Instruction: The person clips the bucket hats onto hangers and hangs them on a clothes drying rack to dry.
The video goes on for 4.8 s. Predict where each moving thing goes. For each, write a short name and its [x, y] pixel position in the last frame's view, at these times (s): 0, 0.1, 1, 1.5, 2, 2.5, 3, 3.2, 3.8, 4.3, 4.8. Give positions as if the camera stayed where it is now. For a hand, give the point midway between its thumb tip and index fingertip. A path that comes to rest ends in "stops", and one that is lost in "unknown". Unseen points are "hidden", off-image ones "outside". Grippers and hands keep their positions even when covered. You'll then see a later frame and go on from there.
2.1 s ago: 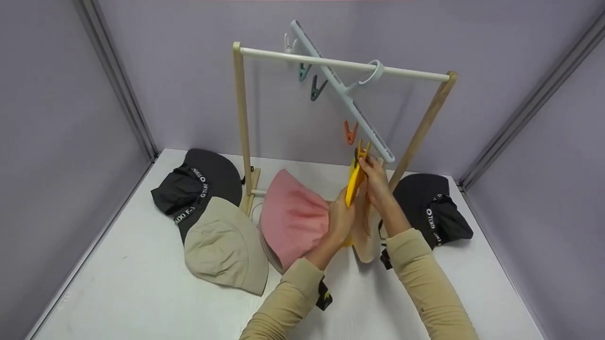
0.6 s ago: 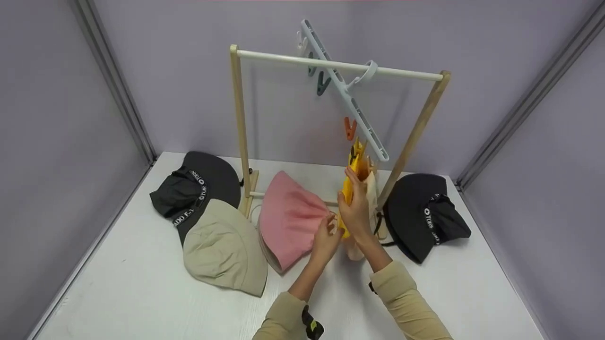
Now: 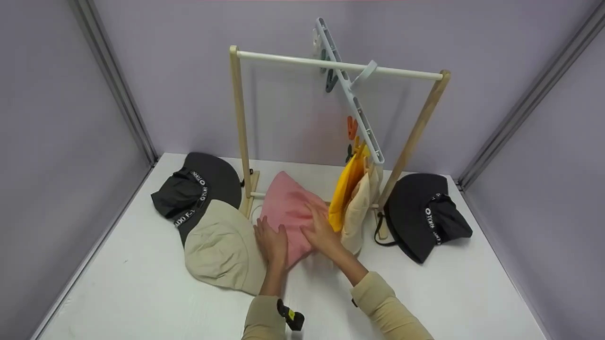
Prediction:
pink bucket hat: [291, 217] [291, 217] [293, 218] [292, 218] [293, 218] [292, 216] [291, 214] [291, 214] [294, 210] [299, 208] [312, 211]
left hand: [272, 222] [269, 225] [269, 237] [269, 237] [272, 237] [291, 235] [304, 230] [300, 228] [299, 221] [302, 216] [310, 210]
right hand: [303, 214] [301, 218] [323, 221] [327, 220] [323, 217] [325, 213] [321, 207] [318, 205] [315, 198] stops

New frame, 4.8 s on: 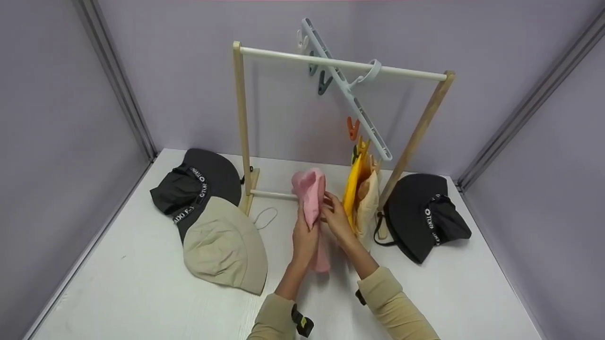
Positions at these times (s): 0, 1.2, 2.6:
right hand: [320, 197] [329, 168] [357, 125]

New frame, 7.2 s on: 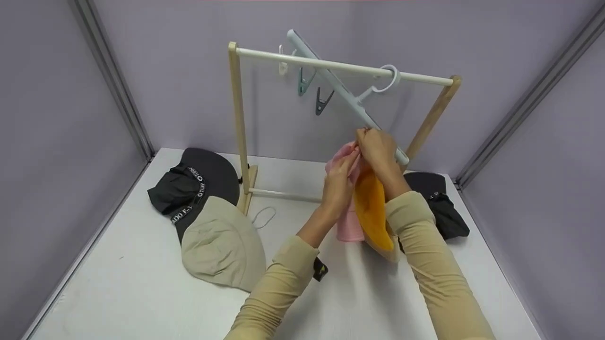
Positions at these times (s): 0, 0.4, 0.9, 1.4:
left hand: [358, 156] [353, 158] [347, 179] [346, 204]

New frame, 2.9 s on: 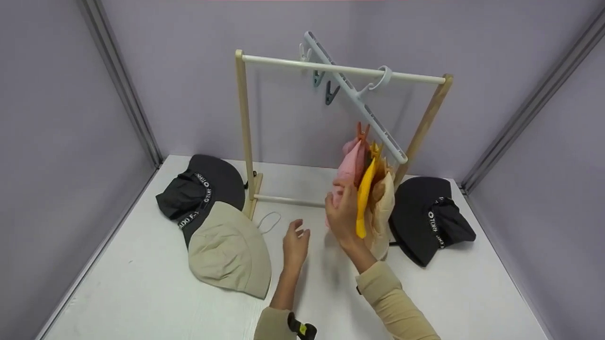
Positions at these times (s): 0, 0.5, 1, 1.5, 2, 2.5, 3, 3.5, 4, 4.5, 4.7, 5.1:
beige bucket hat: [230, 250] [230, 247] [230, 249] [230, 249] [230, 248] [231, 248] [238, 244] [262, 241] [278, 240] [281, 241] stops
left hand: [303, 225] [221, 247] [194, 266] [193, 267] [196, 266] [206, 261] [228, 242] [257, 229] [268, 213] [270, 214] [272, 214] [275, 215]
right hand: [330, 188] [279, 239] [269, 248] [267, 250] [268, 250] [268, 251] [268, 248] [263, 230] [282, 228] [338, 145] [348, 127] [362, 105]

